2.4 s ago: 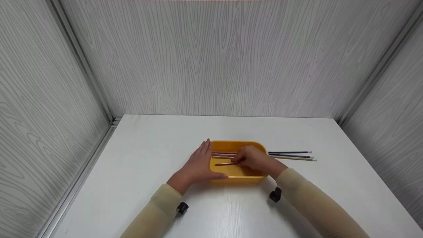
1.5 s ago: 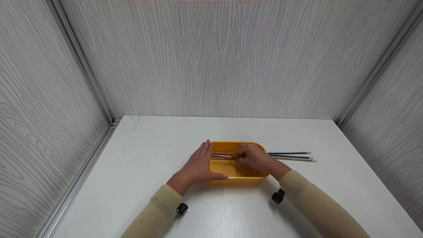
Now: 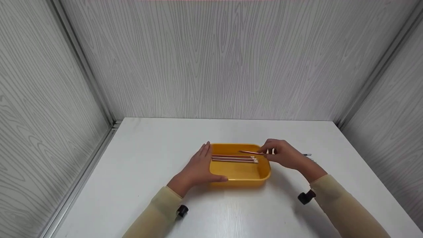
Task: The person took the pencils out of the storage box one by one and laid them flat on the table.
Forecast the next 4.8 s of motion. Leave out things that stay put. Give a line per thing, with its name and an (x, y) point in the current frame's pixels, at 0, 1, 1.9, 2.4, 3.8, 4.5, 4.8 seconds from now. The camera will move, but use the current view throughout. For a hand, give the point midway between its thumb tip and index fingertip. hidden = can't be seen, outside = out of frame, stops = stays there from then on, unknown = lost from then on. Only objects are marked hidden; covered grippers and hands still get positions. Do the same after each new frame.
red pencil with white eraser: (259, 153) (284, 152) (294, 154) (296, 156) (292, 163) stops
right hand: (257, 152) (281, 150) (292, 151) (293, 153) (288, 160) stops

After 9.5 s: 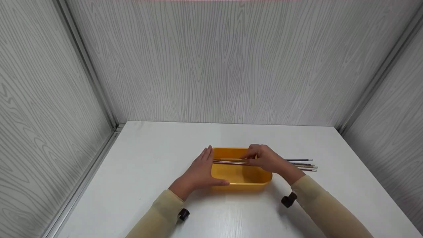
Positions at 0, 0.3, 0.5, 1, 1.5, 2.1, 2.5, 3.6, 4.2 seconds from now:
yellow pencil with white eraser: (241, 159) (247, 158) (251, 158) (265, 155) (281, 156) (292, 158) (293, 161) (295, 168) (295, 170)
right hand: (240, 157) (247, 157) (251, 156) (265, 154) (279, 153) (289, 156) (292, 158) (292, 166) (292, 166)

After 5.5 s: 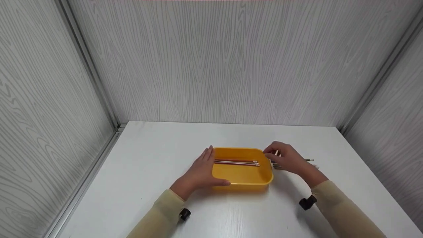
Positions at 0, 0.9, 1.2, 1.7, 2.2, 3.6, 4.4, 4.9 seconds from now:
red pencil with white eraser: (237, 164) (237, 164) (234, 164) (234, 165) (234, 167) (241, 160) (261, 159) (274, 158)
right hand: (261, 152) (235, 162) (234, 162) (233, 164) (232, 164) (243, 158) (263, 157) (274, 156)

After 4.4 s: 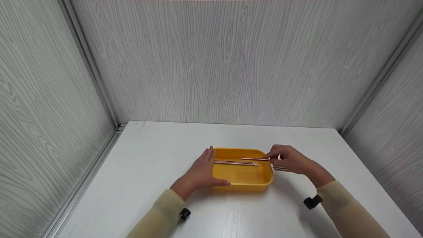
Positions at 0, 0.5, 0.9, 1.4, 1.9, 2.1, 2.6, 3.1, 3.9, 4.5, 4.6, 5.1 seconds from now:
red pencil with white eraser: (261, 159) (274, 159) (285, 158) (295, 161) (297, 167) (298, 168) (298, 172) (299, 172) (298, 171) (303, 170) stops
right hand: (263, 158) (274, 157) (283, 155) (292, 158) (296, 163) (296, 165) (295, 168) (295, 169) (296, 168) (283, 158) (277, 156) (246, 157)

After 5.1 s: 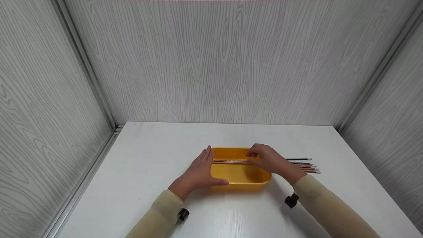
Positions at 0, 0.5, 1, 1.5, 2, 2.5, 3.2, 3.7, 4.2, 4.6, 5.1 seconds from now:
yellow pencil with white eraser: (235, 163) (235, 163) (233, 165) (233, 166) (233, 166) (233, 167) (236, 161) (243, 161) (255, 158) (272, 157) (288, 157)
right hand: (244, 156) (235, 161) (233, 163) (232, 164) (232, 163) (233, 165) (237, 160) (244, 159) (259, 156) (273, 154) (288, 155)

